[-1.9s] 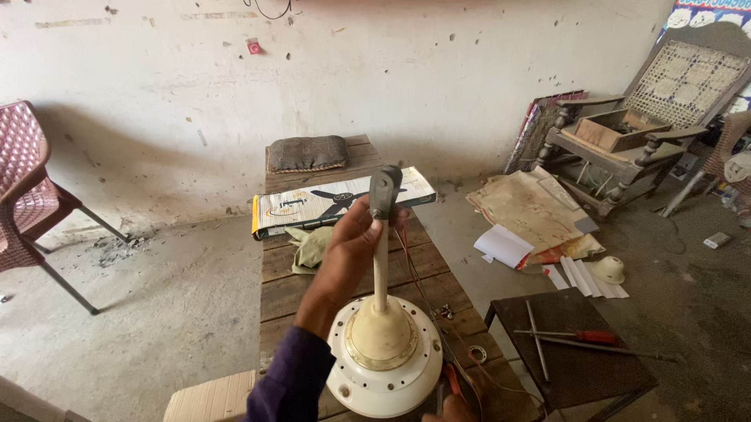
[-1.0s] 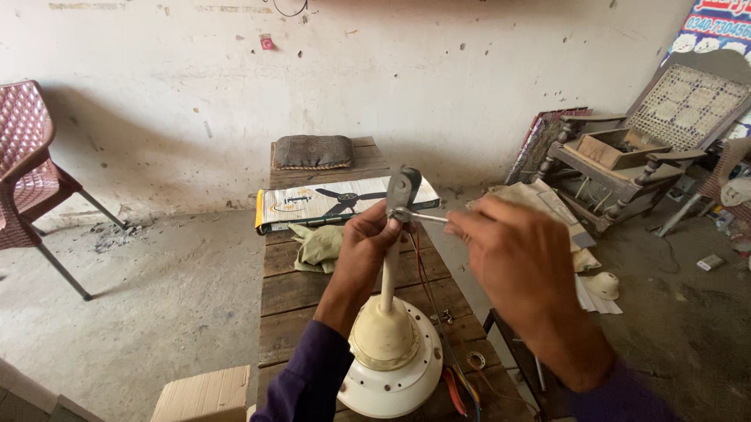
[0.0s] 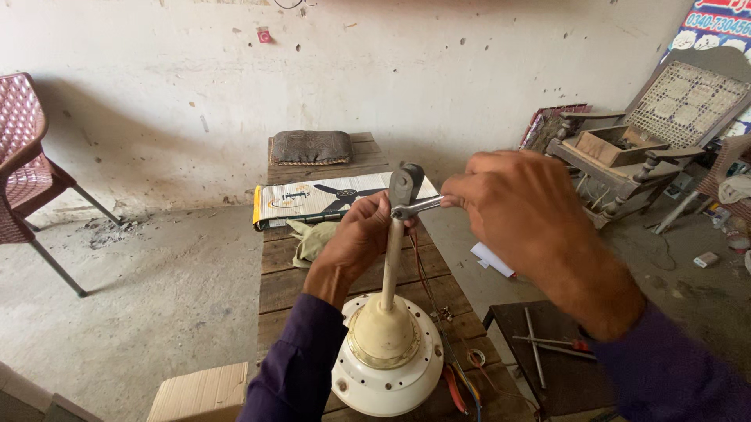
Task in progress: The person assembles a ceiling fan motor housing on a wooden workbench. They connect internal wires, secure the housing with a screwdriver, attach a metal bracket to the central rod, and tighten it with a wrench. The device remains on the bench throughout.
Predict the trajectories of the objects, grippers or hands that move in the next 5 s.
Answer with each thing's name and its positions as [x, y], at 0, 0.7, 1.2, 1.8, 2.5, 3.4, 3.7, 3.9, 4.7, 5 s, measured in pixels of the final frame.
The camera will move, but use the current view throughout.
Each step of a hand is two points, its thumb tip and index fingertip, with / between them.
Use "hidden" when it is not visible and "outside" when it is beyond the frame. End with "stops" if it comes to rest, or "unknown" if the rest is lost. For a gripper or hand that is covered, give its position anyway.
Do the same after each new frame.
silver spanner: [437, 202] [415, 256] [386, 281] [442, 209] [400, 274] [437, 211] [414, 253] [403, 261] [434, 221] [434, 221]
left hand: [386, 197]/[407, 209] [391, 202]/[405, 202] [389, 201]/[399, 199] [389, 201]/[405, 198] [384, 202]/[394, 196] [387, 199]/[398, 198] [382, 200]/[391, 195] [380, 200]/[389, 194] [386, 201]/[401, 199] [389, 200]/[402, 192]
right hand: [464, 199]/[453, 203] [413, 261]/[411, 271] [396, 271]/[376, 282] [460, 215]/[456, 205] [398, 268]/[386, 280] [454, 216]/[450, 215] [412, 250]/[402, 261] [405, 256]/[393, 268] [447, 229]/[443, 219] [449, 225]/[445, 226]

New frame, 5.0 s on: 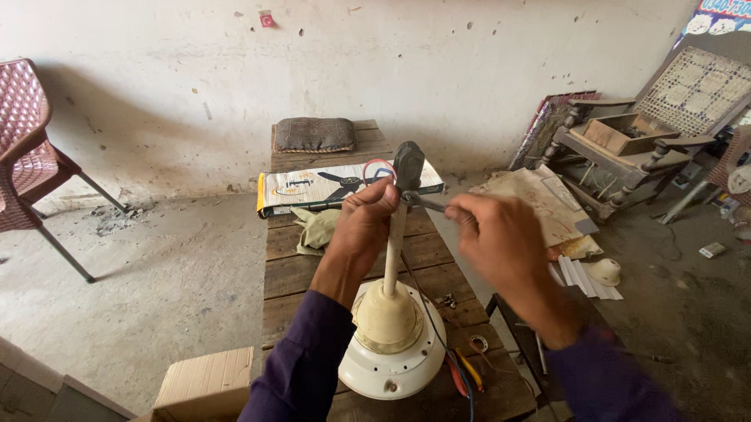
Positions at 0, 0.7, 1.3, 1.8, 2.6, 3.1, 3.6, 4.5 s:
cream ceiling fan motor with rod and bracket: [387, 315] [386, 314] [387, 340] [400, 322] [395, 319] [391, 317] [390, 318] [384, 323]
silver spanner: [440, 207] [424, 232] [403, 226] [382, 219] [361, 210] [354, 200] [368, 197] [374, 211]
pliers with red and yellow handles: [461, 366] [461, 366] [461, 366] [461, 366] [467, 357] [554, 246] [445, 242] [407, 239]
left hand: [394, 186]/[408, 179] [386, 187]/[402, 178] [392, 211]/[382, 194] [393, 204]/[389, 193] [373, 201]/[375, 196] [354, 205]/[356, 188] [371, 201]/[372, 208] [368, 207]/[367, 210]
right hand: [455, 212]/[451, 213] [426, 242]/[421, 242] [389, 290]/[392, 264] [478, 334]/[479, 334] [459, 362]/[473, 376] [528, 254]/[509, 250] [412, 255]/[405, 263] [383, 242]/[392, 258]

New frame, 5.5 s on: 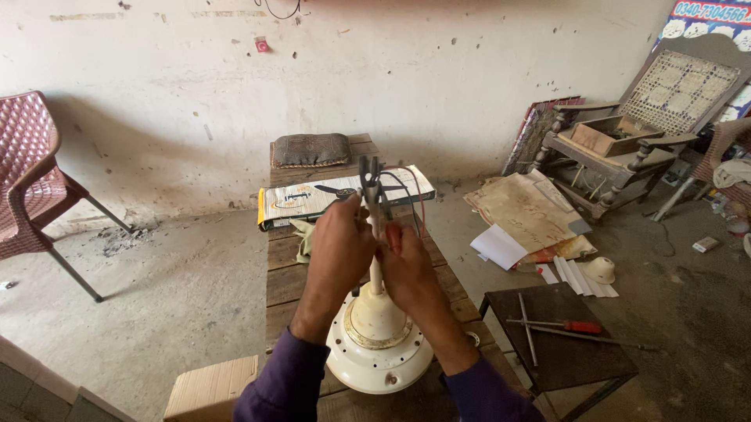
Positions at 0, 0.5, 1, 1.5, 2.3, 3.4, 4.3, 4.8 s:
silver spanner: [363, 211] [365, 220] [355, 224] [354, 254] [354, 221] [338, 271] [344, 255] [333, 262]
pliers with red and yellow handles: [387, 225] [405, 231] [404, 239] [391, 235] [398, 233] [399, 230] [391, 233] [395, 236]
left hand: [362, 221]/[365, 207] [372, 235]/[366, 198] [359, 229]/[358, 200] [379, 218]/[382, 216] [384, 221]/[378, 215] [363, 226]/[357, 234] [365, 214]/[369, 229] [362, 216]/[380, 194]
right hand: [378, 238]/[385, 243] [395, 250]/[395, 246] [393, 252]/[397, 253] [375, 251]/[375, 253] [387, 253]/[404, 233] [388, 252]/[399, 249] [383, 253]/[380, 239] [381, 251]/[388, 230]

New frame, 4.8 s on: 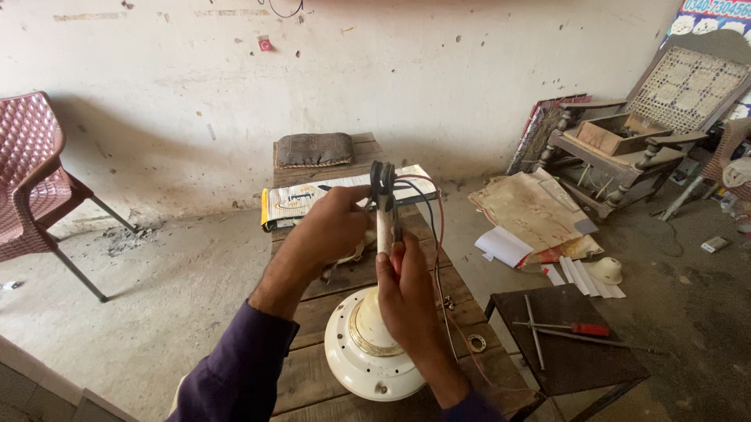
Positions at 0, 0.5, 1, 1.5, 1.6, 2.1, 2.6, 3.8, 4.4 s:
cream ceiling fan motor with rod and bracket: [374, 322] [377, 318] [376, 319] [382, 318] stops
silver spanner: [334, 265] [375, 214] hidden hidden hidden [362, 225] [362, 221] [368, 214] [368, 216]
pliers with red and yellow handles: [397, 240] [400, 236] [397, 237] [413, 298] [421, 338] [473, 333] [461, 362] stops
long T-handle socket wrench: [578, 339] [578, 339] [578, 339] [578, 339] [578, 339] [578, 339] [578, 333] [631, 279] [537, 269]
left hand: [364, 218]/[381, 196] [363, 227]/[375, 179] [369, 223]/[372, 180] [391, 220]/[373, 186] [393, 217]/[375, 183] [390, 214]/[376, 182] [388, 215]/[375, 184] [386, 210]/[377, 178] [384, 210]/[374, 177]
right hand: [383, 254]/[390, 232] [389, 245]/[395, 231] [387, 247]/[390, 243] [395, 309]/[395, 308] [402, 355]/[401, 359] [467, 353]/[471, 348] [515, 334]/[527, 333] [687, 280]/[683, 279] [609, 303]/[599, 293]

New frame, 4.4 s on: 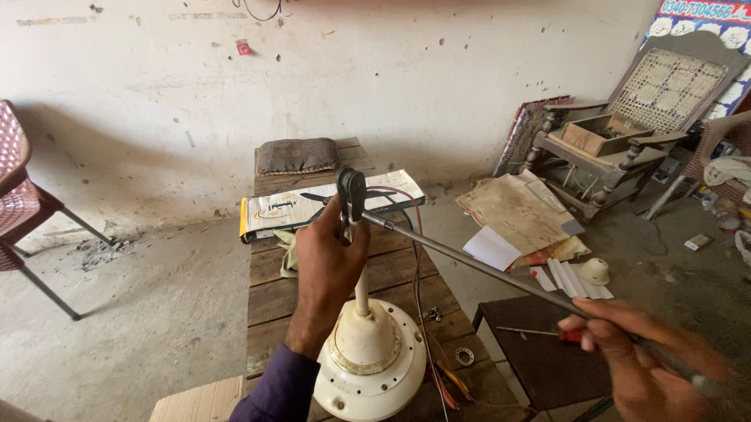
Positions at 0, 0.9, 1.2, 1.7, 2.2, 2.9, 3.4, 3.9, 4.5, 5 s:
long T-handle socket wrench: [522, 285] [505, 248] [503, 242] [502, 240] [505, 235] [504, 227] [496, 245] [499, 232] [499, 232] [492, 231]
right hand: [598, 317]/[588, 306] [597, 254]/[582, 241] [582, 261]/[602, 251] [614, 285]/[609, 225] [619, 250]/[604, 262] [621, 241]/[619, 204] [549, 284]/[544, 242] [562, 245]/[549, 234] [557, 245]/[549, 231] [563, 240]/[554, 233]

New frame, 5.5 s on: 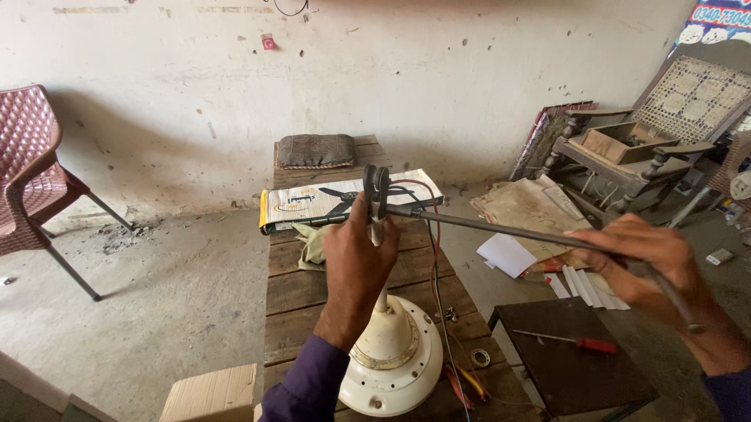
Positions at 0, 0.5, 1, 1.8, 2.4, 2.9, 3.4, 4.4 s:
silver spanner: [377, 231] [379, 235] [379, 236] [379, 239] [385, 242] [377, 246] [442, 327] [541, 370]
long T-handle socket wrench: [522, 232] [522, 237] [526, 236] [527, 239] [528, 240] [581, 281] [556, 335] [556, 341]
left hand: [385, 220]/[372, 193] [388, 222]/[373, 196] [387, 224]/[376, 202] [388, 226]/[375, 202] [393, 227]/[378, 203] [371, 230]/[359, 194] [454, 319]/[455, 302] [525, 345]/[515, 348]
right hand: [582, 260]/[576, 237] [590, 240]/[581, 242] [591, 240]/[618, 278] [586, 240]/[623, 275] [584, 248]/[585, 257] [647, 307]/[643, 298] [592, 367]/[590, 357] [593, 410]/[583, 357]

